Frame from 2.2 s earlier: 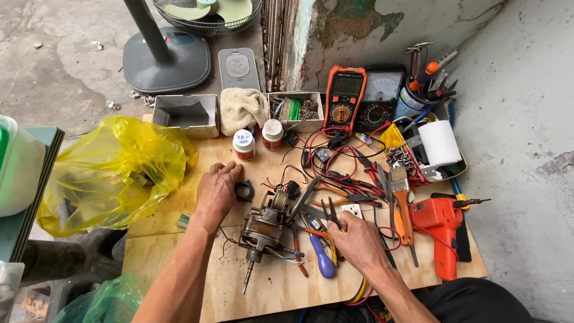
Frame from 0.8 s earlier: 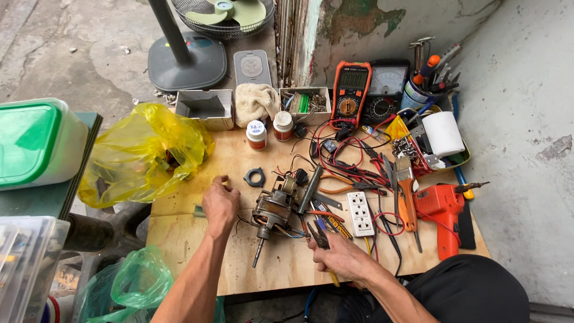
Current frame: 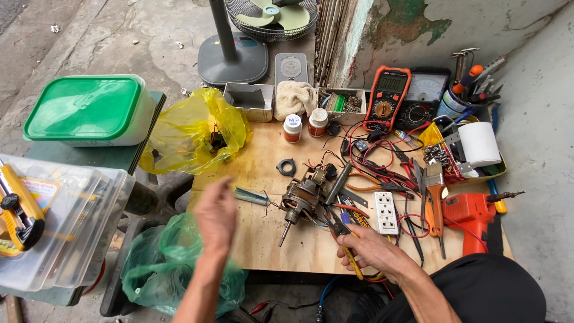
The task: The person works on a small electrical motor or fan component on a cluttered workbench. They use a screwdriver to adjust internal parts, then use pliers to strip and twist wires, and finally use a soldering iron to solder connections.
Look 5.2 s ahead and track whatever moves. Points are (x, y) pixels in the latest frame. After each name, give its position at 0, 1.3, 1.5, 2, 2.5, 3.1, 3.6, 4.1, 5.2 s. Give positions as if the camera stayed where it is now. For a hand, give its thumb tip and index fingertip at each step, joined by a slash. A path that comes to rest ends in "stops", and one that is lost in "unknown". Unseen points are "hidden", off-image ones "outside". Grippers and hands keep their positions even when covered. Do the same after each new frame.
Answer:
yellow-handled wire stripper pliers: (345, 240) (351, 224) (345, 212) (344, 210) (345, 235) (343, 233) (343, 232) (345, 232) (341, 225)
thin motor lead wires: (316, 220) (326, 222) stops
left hand: (227, 193)/(230, 177) (323, 215)/(327, 214) (327, 219)/(329, 217) (326, 221)/(329, 222) (324, 217)/(326, 219) (324, 217)/(328, 220) (324, 217)/(328, 221) (325, 218)/(329, 221) (321, 212)/(326, 212)
right hand: (340, 239)/(340, 245) (343, 229)/(345, 216) (333, 217)/(334, 208) (338, 213)/(335, 209) (342, 239)/(347, 221) (339, 240)/(345, 219) (337, 237)/(345, 222) (336, 235)/(344, 224) (335, 229)/(335, 234)

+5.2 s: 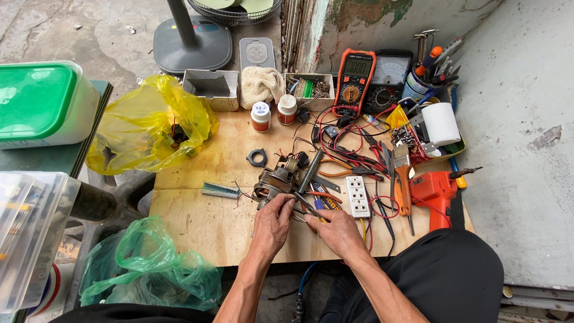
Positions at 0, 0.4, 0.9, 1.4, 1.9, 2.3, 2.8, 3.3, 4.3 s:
yellow-handled wire stripper pliers: (313, 212) (349, 194) (347, 241) (322, 201) (331, 195) (320, 223) stops
left hand: (292, 201)/(297, 200) (285, 202)/(292, 198) (290, 205)/(293, 203) (295, 212)/(294, 206) (305, 214)/(303, 210) (300, 207)/(302, 209) stops
right hand: (307, 217)/(307, 222) (332, 190)/(330, 205) (339, 247)/(339, 249) (310, 212)/(311, 204) (318, 202)/(315, 195) (313, 226)/(319, 215) (312, 225)/(320, 208) (312, 225)/(321, 208) (312, 223)/(321, 217)

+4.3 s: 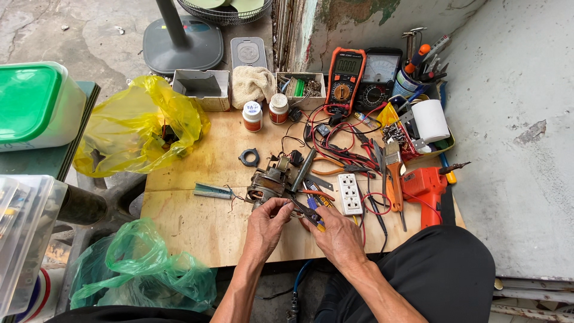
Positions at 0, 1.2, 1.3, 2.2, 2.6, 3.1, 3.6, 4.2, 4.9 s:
yellow-handled wire stripper pliers: (314, 219) (326, 254) (327, 263) (314, 203) (316, 193) (319, 217) (311, 221) stops
left hand: (292, 205)/(294, 209) (287, 205)/(290, 191) (288, 206)/(291, 198) (293, 213)/(290, 208) (297, 209)/(296, 208) stops
right hand: (304, 221)/(313, 215) (319, 257)/(317, 256) (331, 270)/(332, 272) (302, 210)/(302, 199) (304, 202)/(304, 195) (310, 217)/(313, 215) (304, 225)/(311, 215) (304, 226)/(315, 209) (304, 225)/(314, 208)

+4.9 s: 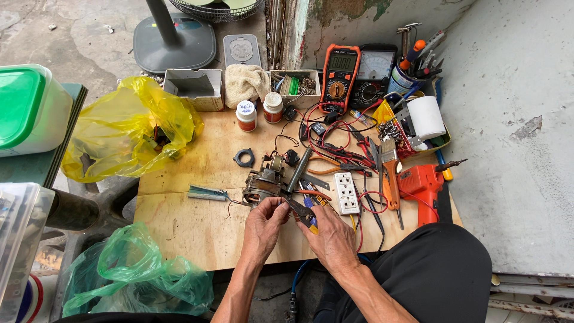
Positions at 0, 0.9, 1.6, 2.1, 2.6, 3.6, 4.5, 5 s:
yellow-handled wire stripper pliers: (308, 219) (309, 218) (308, 216) (300, 215) (309, 277) (312, 206) (308, 196) (314, 218)
right hand: (300, 225)/(310, 208) (299, 219)/(310, 214) (297, 218)/(300, 215) (293, 215)/(296, 226) (305, 280)/(305, 279) (294, 217)/(299, 210) (298, 201)/(298, 195) (305, 222)/(307, 218)

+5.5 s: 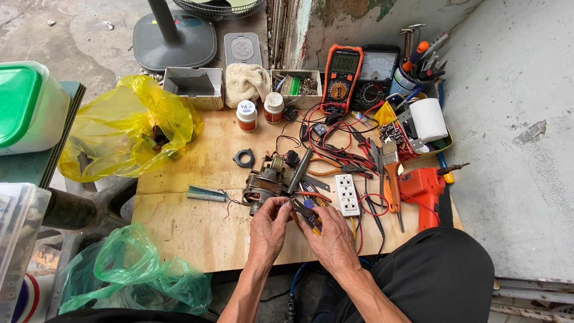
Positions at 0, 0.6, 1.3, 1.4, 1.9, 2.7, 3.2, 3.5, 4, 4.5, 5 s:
yellow-handled wire stripper pliers: (310, 220) (310, 219) (312, 220) (313, 220) (312, 221) (312, 221) (313, 218) (312, 216) (330, 230) (297, 241) (297, 241)
left hand: (289, 203)/(293, 205) (290, 204)/(294, 205) (291, 204)/(295, 205) (291, 204)/(295, 206) (291, 204)/(295, 207) (291, 203)/(295, 206) (287, 205)/(294, 205) (287, 202)/(293, 202) (286, 208)/(285, 188) (286, 207)/(288, 208) (287, 210)/(287, 204)
right hand: (302, 225)/(311, 210) (302, 227)/(311, 210) (305, 223)/(315, 212) (306, 223)/(315, 211) (302, 224)/(314, 213) (302, 223)/(313, 217) (302, 220)/(310, 215) (299, 218)/(304, 217) (315, 234)/(322, 236) (316, 220)/(317, 226) (323, 227)/(322, 219)

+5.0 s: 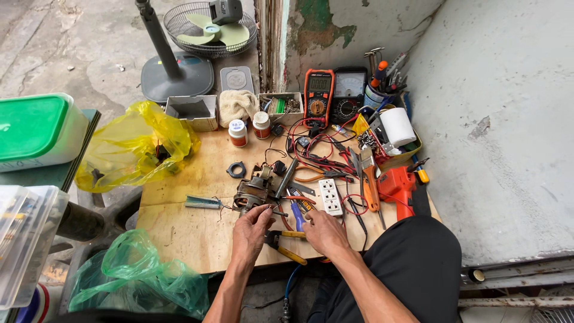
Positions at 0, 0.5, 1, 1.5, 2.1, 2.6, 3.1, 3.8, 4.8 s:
left hand: (271, 210)/(272, 205) (263, 208)/(271, 205) (272, 201)/(274, 199) (264, 197)/(269, 196) (270, 200)/(273, 197) (277, 205)/(278, 199) stops
right hand: (306, 225)/(306, 219) (296, 221)/(298, 220) (305, 217)/(311, 210) (367, 159)/(357, 159) (364, 162)/(357, 160) (365, 172)/(365, 177) (366, 174)/(366, 179) (365, 174)/(364, 178) (316, 182)/(320, 186)

